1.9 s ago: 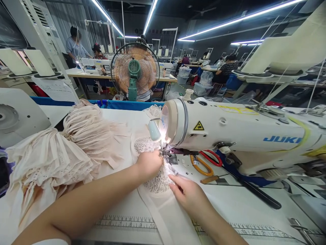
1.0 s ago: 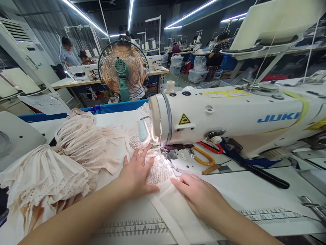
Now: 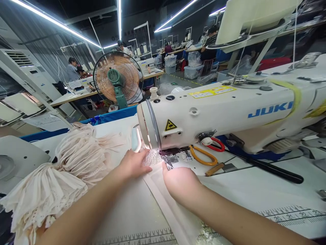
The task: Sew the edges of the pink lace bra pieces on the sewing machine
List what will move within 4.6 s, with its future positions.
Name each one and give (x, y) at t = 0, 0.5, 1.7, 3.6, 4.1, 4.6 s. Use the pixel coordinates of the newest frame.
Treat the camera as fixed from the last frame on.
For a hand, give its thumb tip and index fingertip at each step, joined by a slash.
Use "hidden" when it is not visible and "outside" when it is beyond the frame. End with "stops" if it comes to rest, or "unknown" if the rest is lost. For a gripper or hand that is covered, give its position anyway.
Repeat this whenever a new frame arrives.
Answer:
pink lace bra piece: (153, 162) (151, 160) (148, 153) (137, 136) (139, 135) (141, 139)
stack of pink lace bra pieces: (61, 177) (61, 177) (61, 177) (61, 177) (61, 177) (47, 204)
left hand: (149, 168)/(149, 153) (168, 191)/(162, 169) (163, 174)/(163, 168) (147, 154)/(144, 144) (128, 153)/(128, 147) outside
right hand: (184, 195)/(164, 164) (191, 195)/(171, 177) (201, 199)/(180, 191) (183, 191)/(170, 176) unknown

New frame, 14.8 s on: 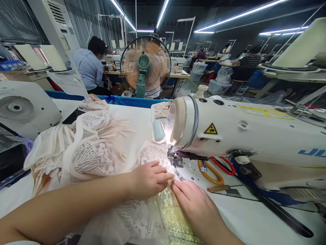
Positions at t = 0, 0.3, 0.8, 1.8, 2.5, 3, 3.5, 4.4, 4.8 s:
pink lace bra piece: (145, 187) (144, 186) (145, 177) (147, 173) (148, 176) (154, 176) (155, 173) (154, 166) (153, 164)
left hand: (168, 186)/(166, 186) (166, 179)/(165, 180) (165, 165)/(165, 166) (161, 164)/(158, 165) (148, 168)/(156, 165) (151, 172)/(158, 165) (151, 170)/(159, 162) (146, 184)/(148, 160) (149, 174)/(149, 150)
right hand: (183, 192)/(172, 184) (181, 191)/(170, 180) (179, 191)/(168, 176) (172, 210)/(170, 185) (164, 193)/(167, 205) (174, 184)/(168, 177) (175, 179)/(169, 174) (184, 198)/(175, 191) (182, 194)/(171, 177)

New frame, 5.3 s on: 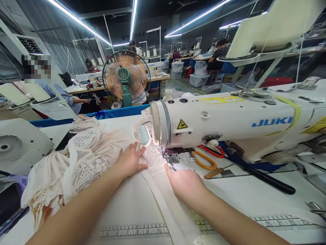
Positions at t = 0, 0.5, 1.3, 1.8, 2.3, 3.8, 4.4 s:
pink lace bra piece: (152, 162) (151, 161) (154, 155) (155, 154) (154, 153) (152, 146) (145, 137)
left hand: (146, 165)/(144, 147) (170, 195)/(165, 174) (166, 186)/(163, 164) (156, 180)/(156, 161) (172, 217)/(173, 188) (171, 198)/(176, 192) (168, 181)/(170, 179)
right hand: (185, 190)/(167, 164) (189, 195)/(171, 179) (203, 211)/(181, 199) (196, 207)/(179, 201) (198, 218)/(188, 220) (185, 196)/(176, 192) (178, 182)/(173, 182)

